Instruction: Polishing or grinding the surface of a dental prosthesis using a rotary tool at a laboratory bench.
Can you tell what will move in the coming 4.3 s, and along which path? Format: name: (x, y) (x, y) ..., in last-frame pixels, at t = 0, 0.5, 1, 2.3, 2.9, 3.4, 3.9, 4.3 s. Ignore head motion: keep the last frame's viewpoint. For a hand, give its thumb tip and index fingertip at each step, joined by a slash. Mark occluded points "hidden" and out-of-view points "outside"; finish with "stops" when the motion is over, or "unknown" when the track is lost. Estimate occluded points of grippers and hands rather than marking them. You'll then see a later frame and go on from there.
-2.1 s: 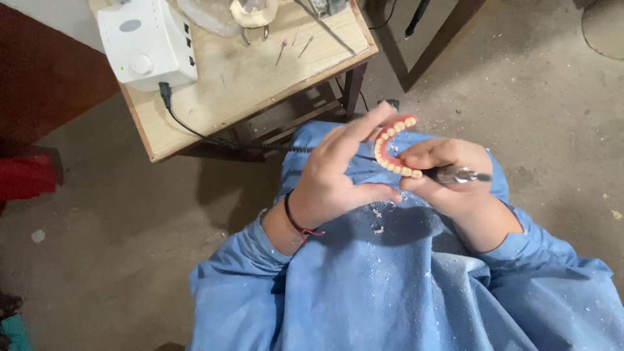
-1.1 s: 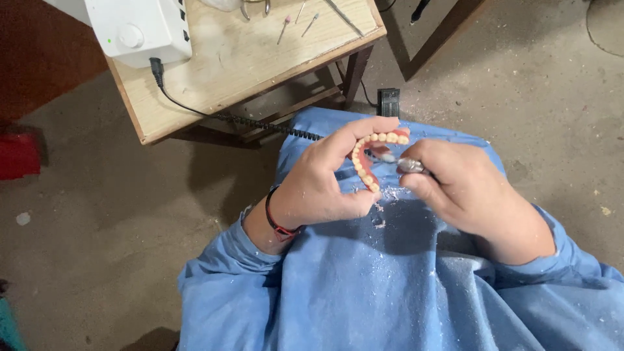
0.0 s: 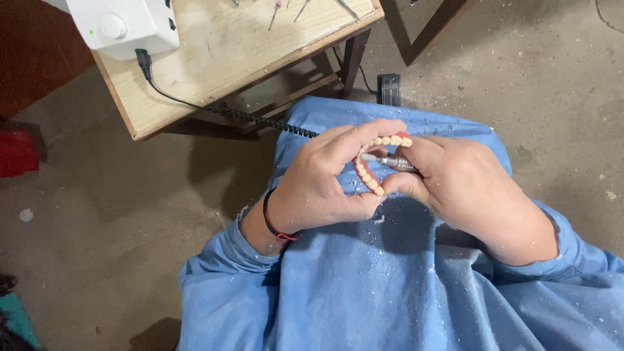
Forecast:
pink denture with white teeth: (362, 158) (361, 157) (361, 155) (364, 151) (368, 159) (368, 162) (369, 165) (374, 162)
left hand: (377, 188)/(398, 131) (375, 188)/(400, 130) (377, 187)/(399, 126) (389, 194)/(402, 121) (392, 206)/(411, 131) (390, 210)/(407, 137) (389, 211)/(412, 139) (389, 209)/(416, 137)
right hand: (387, 186)/(389, 154) (384, 183)/(389, 146) (384, 180)/(386, 144) (390, 178)/(399, 162) (384, 189)/(392, 154) (386, 196)/(397, 158) (384, 222)/(399, 149) (386, 223)/(387, 149)

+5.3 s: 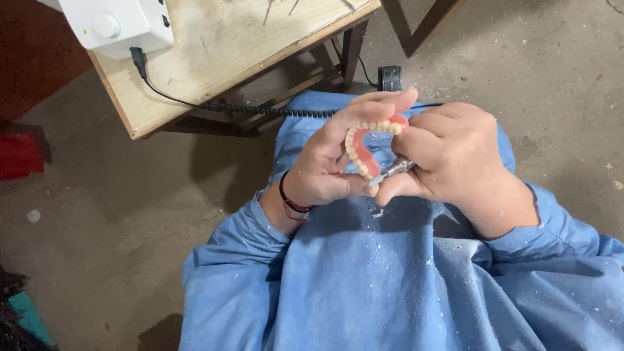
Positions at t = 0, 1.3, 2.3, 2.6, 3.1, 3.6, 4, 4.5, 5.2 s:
pink denture with white teeth: (358, 144) (349, 149) (358, 163) (361, 161) (362, 159) (361, 151) (359, 153) (361, 155) (355, 156)
corded rotary handpiece: (401, 165) (395, 150) (396, 164) (394, 156) (395, 155) (401, 165) (399, 169) (393, 149) (390, 160)
left hand: (377, 188)/(389, 111) (377, 188)/(377, 119) (377, 208)/(389, 133) (379, 210)/(396, 132) (382, 206)/(399, 129) (382, 200)/(394, 124) (376, 202)/(395, 125) (378, 201)/(394, 128) (375, 200)/(387, 126)
right hand: (376, 203)/(418, 156) (386, 201)/(402, 146) (383, 218)/(388, 140) (383, 218)/(382, 131) (387, 221)/(380, 128) (380, 208)/(413, 150) (376, 211)/(397, 151) (379, 213)/(400, 136) (385, 206)/(392, 150)

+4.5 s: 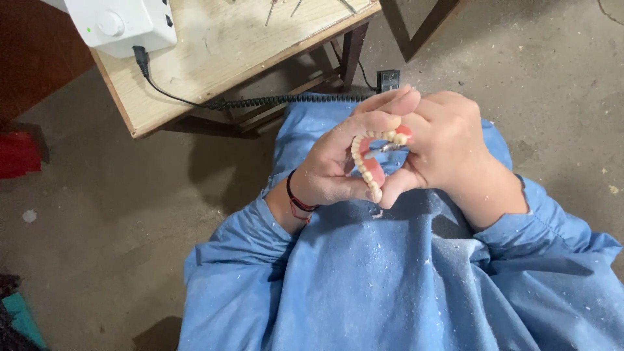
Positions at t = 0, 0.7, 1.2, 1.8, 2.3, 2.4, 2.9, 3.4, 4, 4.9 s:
pink denture with white teeth: (363, 151) (357, 153) (358, 153) (360, 169) (361, 162) (365, 165) (364, 160) (365, 161) (363, 163) (365, 171)
corded rotary handpiece: (394, 147) (391, 158) (387, 152) (386, 157) (389, 156) stops
left hand: (379, 197)/(395, 125) (377, 196)/(389, 123) (382, 196)/(386, 120) (402, 210)/(400, 124) (403, 198)/(407, 118) (404, 205)/(407, 125) (398, 195)/(412, 124) (399, 195)/(411, 129) (394, 200)/(407, 127) (402, 212)/(411, 148)
right hand: (380, 211)/(400, 135) (386, 203)/(393, 149) (392, 203)/(381, 150) (388, 178)/(391, 142) (373, 169)/(404, 141) (382, 174)/(405, 146) (376, 167)/(410, 141) (379, 169)/(412, 147) (384, 176)/(395, 143) (393, 189)/(373, 142)

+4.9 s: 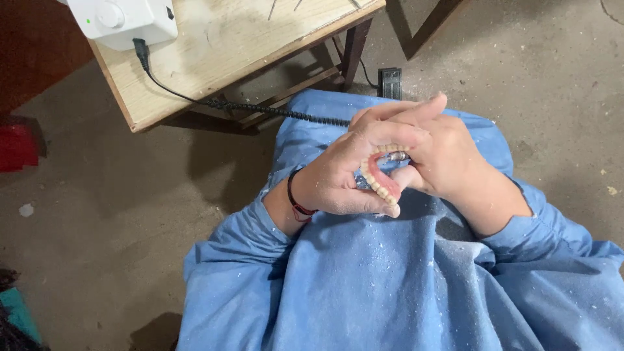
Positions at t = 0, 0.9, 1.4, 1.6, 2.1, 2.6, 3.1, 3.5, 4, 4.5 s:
pink denture with white teeth: (371, 169) (371, 165) (372, 163) (372, 164) (368, 154) stops
corded rotary handpiece: (397, 157) (398, 152) (403, 164) (398, 158) (406, 156) (402, 136) (400, 140) (395, 151) (396, 150) (397, 146)
left hand: (408, 210)/(420, 146) (393, 198)/(427, 142) (402, 202)/(425, 140) (402, 209)/(426, 143) (406, 200)/(407, 117) (422, 193)/(399, 103) (420, 191)/(397, 101) (421, 193)/(393, 105) (417, 184)/(396, 102) (416, 181)/(396, 103)
right hand: (398, 187)/(378, 140) (391, 199)/(401, 131) (397, 196)/(386, 146) (400, 197)/(377, 142) (401, 184)/(391, 148) (386, 158)/(414, 129) (395, 134)/(411, 138) (390, 142)/(403, 149) (402, 129)/(416, 145) (398, 133)/(420, 145)

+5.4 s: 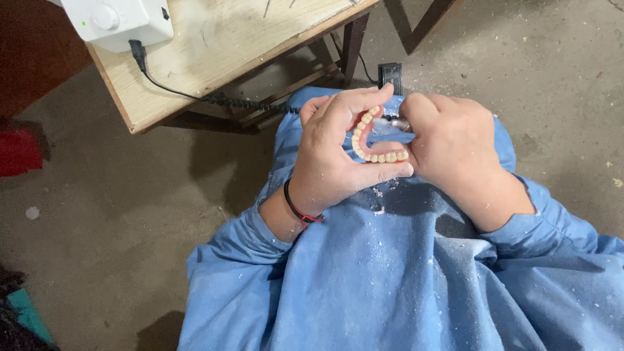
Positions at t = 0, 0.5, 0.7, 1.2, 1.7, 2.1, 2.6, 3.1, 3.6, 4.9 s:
corded rotary handpiece: (402, 124) (400, 132) (401, 125) (403, 125) (404, 123) (403, 123) (406, 121) (403, 123) (404, 123) (399, 137)
left hand: (411, 169)/(389, 96) (413, 173)/(389, 95) (412, 172)/(391, 96) (413, 172)/(391, 95) (413, 170)/(391, 94) (410, 171)/(388, 96) (411, 177)/(389, 99) (409, 178)/(389, 101) (408, 176)/(387, 101) (412, 185)/(392, 101)
right hand: (379, 135)/(416, 124) (400, 137)/(412, 130) (378, 135)/(414, 122) (377, 136)/(417, 125) (379, 133)/(416, 124) (372, 140)/(411, 124) (366, 148)/(426, 130) (374, 135)/(416, 126) (368, 139)/(414, 122) (366, 151)/(416, 143)

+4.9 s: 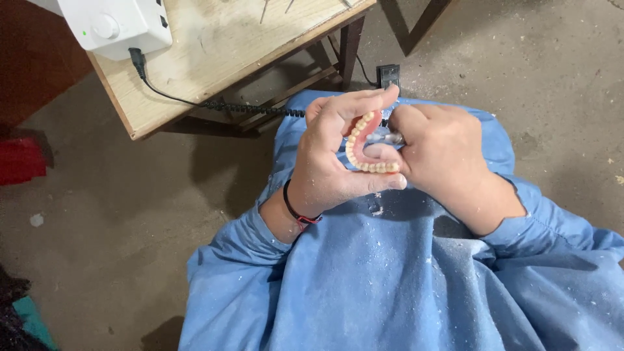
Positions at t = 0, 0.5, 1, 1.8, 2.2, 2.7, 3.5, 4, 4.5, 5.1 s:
corded rotary handpiece: (395, 137) (399, 131) (404, 127) (406, 121) (407, 119) (404, 122) (399, 130) (393, 149) (392, 145) (393, 150)
left hand: (408, 184)/(386, 101) (407, 185)/(378, 105) (404, 192)/(383, 107) (406, 192)/(389, 109) (407, 188)/(389, 105) (406, 185)/(385, 102) (407, 190)/(383, 105) (415, 191)/(390, 103) (413, 183)/(393, 112) (415, 191)/(396, 113)
right hand: (363, 152)/(412, 143) (364, 152)/(410, 133) (370, 146)/(415, 123) (367, 146)/(429, 126) (367, 143)/(426, 122) (368, 148)/(419, 125) (367, 149)/(413, 127) (392, 129)/(412, 147) (374, 130)/(415, 142) (393, 124)/(410, 141)

